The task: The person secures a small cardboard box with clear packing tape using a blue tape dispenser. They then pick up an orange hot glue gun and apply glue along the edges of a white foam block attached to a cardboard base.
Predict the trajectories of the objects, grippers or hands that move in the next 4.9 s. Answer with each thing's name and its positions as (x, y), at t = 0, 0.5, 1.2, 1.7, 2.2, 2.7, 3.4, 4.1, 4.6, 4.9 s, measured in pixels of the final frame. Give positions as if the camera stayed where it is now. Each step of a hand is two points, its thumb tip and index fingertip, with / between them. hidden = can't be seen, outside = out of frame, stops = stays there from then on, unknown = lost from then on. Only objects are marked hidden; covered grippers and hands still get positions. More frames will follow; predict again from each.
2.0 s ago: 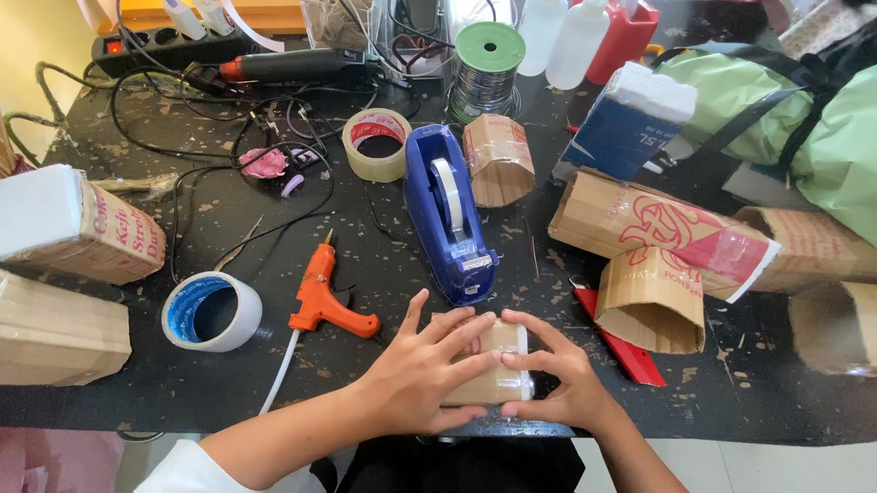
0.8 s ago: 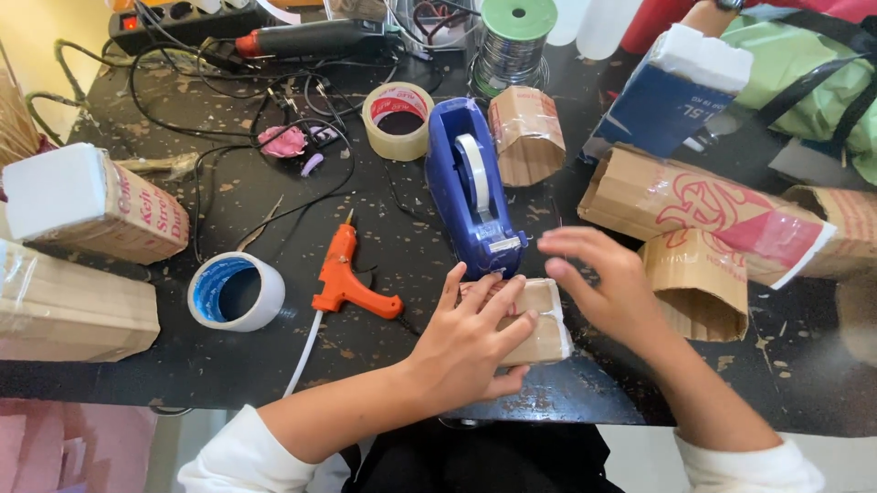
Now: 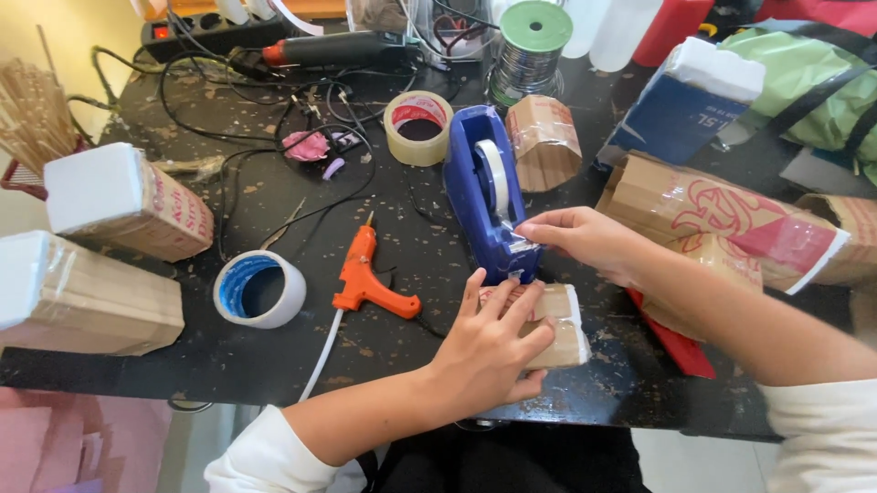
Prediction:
right hand: (519, 229)/(513, 234) (511, 229)/(516, 243) (510, 222)/(516, 236) (509, 224)/(521, 195) (562, 285)/(568, 251) (600, 369)/(599, 340) (570, 379)/(564, 388) (553, 368)/(564, 378) (553, 359)/(574, 374) (560, 365)/(591, 363)

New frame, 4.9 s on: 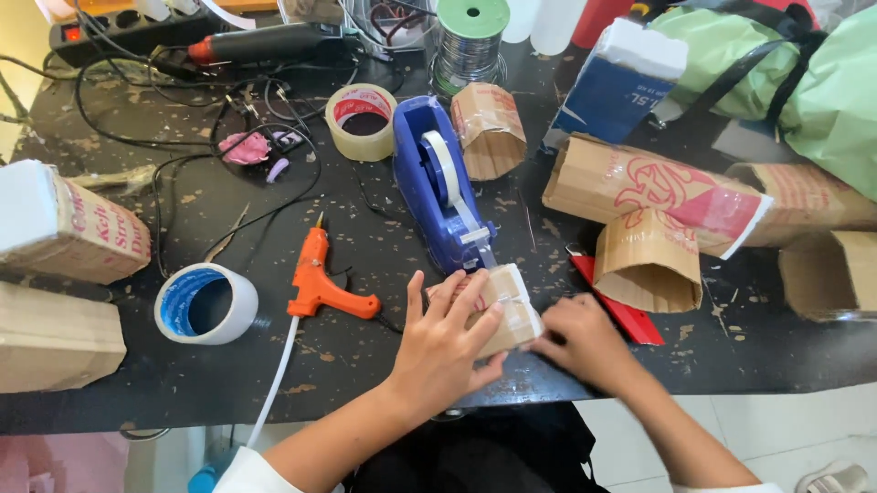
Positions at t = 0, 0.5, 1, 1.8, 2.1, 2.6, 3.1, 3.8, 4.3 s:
left hand: (503, 351)/(494, 316) (497, 352)/(489, 317) (497, 355)/(484, 316) (502, 356)/(485, 311) (502, 359)/(487, 311) (507, 357)/(495, 310) (488, 366)/(427, 285) (487, 371)/(437, 286) (489, 374)/(438, 290)
right hand: (524, 349)/(552, 344) (489, 279)/(486, 272) (493, 298)/(492, 273) (500, 314)/(492, 273) (500, 314)/(493, 275) (503, 309)/(485, 271) (501, 314)/(479, 278) (501, 318)/(480, 282) (502, 322)/(480, 284)

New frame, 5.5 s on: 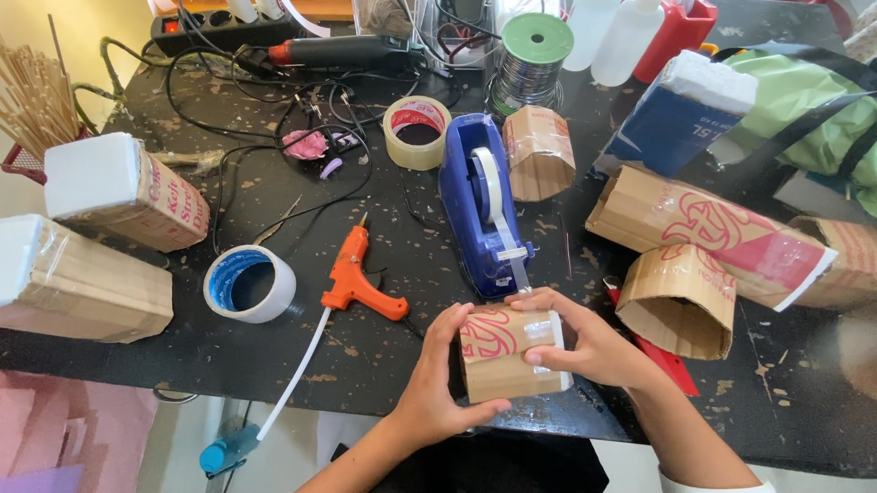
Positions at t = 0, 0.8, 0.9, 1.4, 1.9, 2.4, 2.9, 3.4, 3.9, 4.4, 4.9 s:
small cardboard box with white foam end: (513, 353) (515, 365) (513, 367) (518, 384) (517, 367) (509, 341) stops
left hand: (506, 405)/(467, 311) (510, 429)/(479, 342) (508, 430)/(480, 345) (510, 452)/(481, 378) (507, 420)/(479, 317) (505, 396)/(483, 329) (507, 394)/(496, 343) (505, 399)/(496, 349) (500, 397)/(496, 356) stops
right hand: (528, 354)/(512, 314) (533, 384)/(524, 334) (532, 389)/(524, 336) (536, 420)/(532, 367) (530, 416)/(531, 363) (530, 391)/(531, 361) (541, 382)/(536, 356) (535, 387)/(576, 339) (533, 382)/(531, 288) (526, 333)/(518, 301) (517, 291)/(516, 298)

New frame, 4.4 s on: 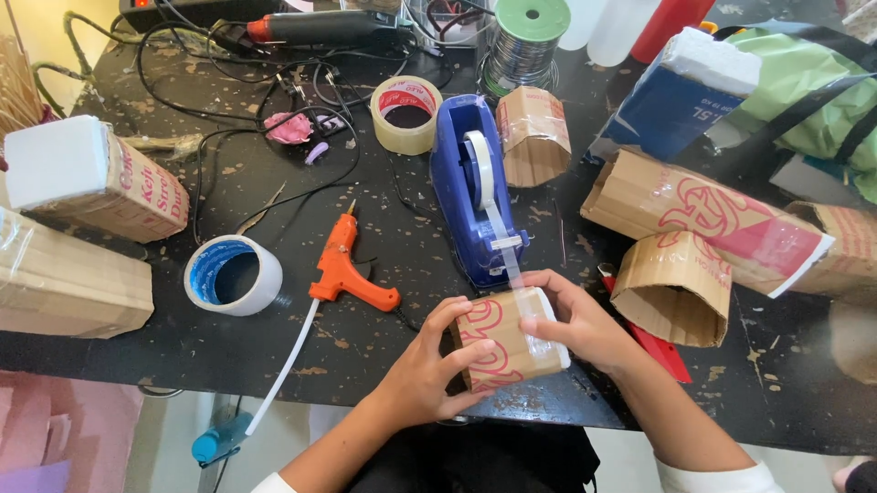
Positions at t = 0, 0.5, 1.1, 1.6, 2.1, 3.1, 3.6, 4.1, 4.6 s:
small cardboard box with white foam end: (510, 338) (509, 338) (512, 337) (516, 350) (522, 386) (526, 387) (526, 385) (528, 389) (524, 377)
left hand: (493, 390)/(491, 350) (493, 390)/(488, 348) (492, 376)/(489, 347) (496, 380)/(502, 380) (488, 409)/(504, 418) (488, 412)/(508, 418) (490, 415)/(507, 416) (490, 413)/(511, 420) (509, 418)/(512, 417)
right hand: (522, 326)/(513, 292) (512, 283)/(511, 289) (513, 289)/(515, 297) (528, 317)/(526, 323) (537, 355)/(536, 356) (506, 255)/(497, 274) (504, 256)/(504, 278) (506, 283)/(513, 302) (539, 356)/(522, 270)

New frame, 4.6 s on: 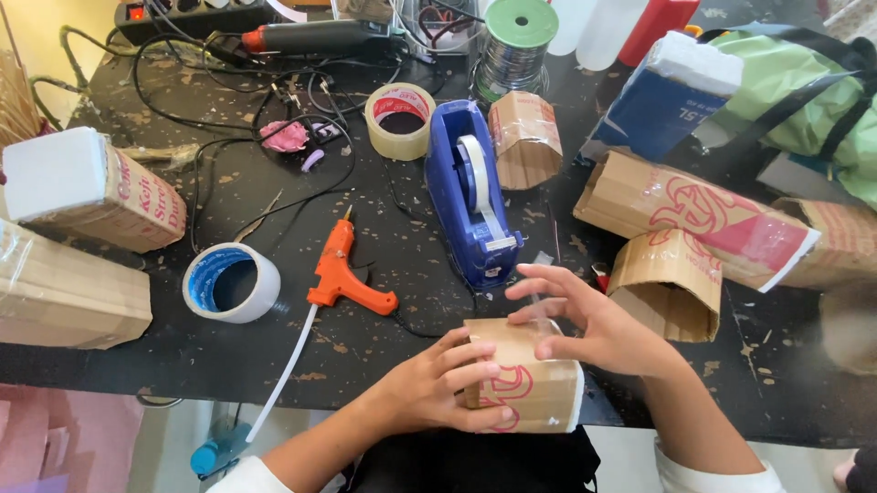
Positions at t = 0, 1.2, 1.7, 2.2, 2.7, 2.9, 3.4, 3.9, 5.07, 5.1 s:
small cardboard box with white foam end: (522, 375) (526, 433) (532, 419) (526, 352) (524, 347) (521, 345) (500, 313) (484, 286) (478, 297) (477, 298)
left hand: (508, 417)/(511, 415) (508, 484)/(532, 386) (512, 464)/(546, 365) (501, 395)/(552, 309) (497, 392)/(544, 303) (493, 389)/(544, 302) (480, 356)/(518, 267) (476, 351)/(497, 256) (443, 324)/(505, 244) (440, 328)/(504, 240)
right hand: (536, 353)/(517, 270) (541, 452)/(578, 401) (554, 424)/(602, 373) (543, 373)/(594, 331) (552, 390)/(562, 316) (560, 333)/(565, 318) (528, 293)/(529, 257) (508, 264)/(520, 218) (532, 260)/(517, 239) (529, 257)/(518, 238)

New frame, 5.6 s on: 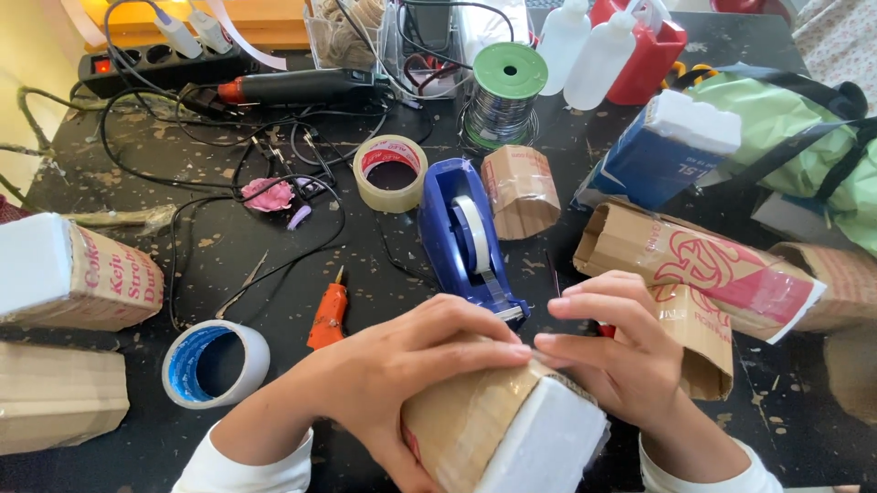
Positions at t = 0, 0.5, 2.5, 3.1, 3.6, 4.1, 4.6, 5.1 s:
small cardboard box with white foam end: (500, 425) (530, 432) hidden hidden (341, 124) (366, 81) (395, 109) (462, 134)
orange hot glue gun: (329, 322) (329, 322) (342, 349) (454, 227) (756, 151) (615, 250) (575, 275) (654, 252)
left hand: outside/(521, 357) outside/(526, 336) unknown
right hand: (549, 350)/(539, 343) (570, 363)/(554, 355) (374, 398)/(366, 334) (454, 273)/(494, 242) (670, 210)/(674, 159) (568, 281)/(538, 257) (535, 297)/(521, 275) (592, 280)/(570, 255)

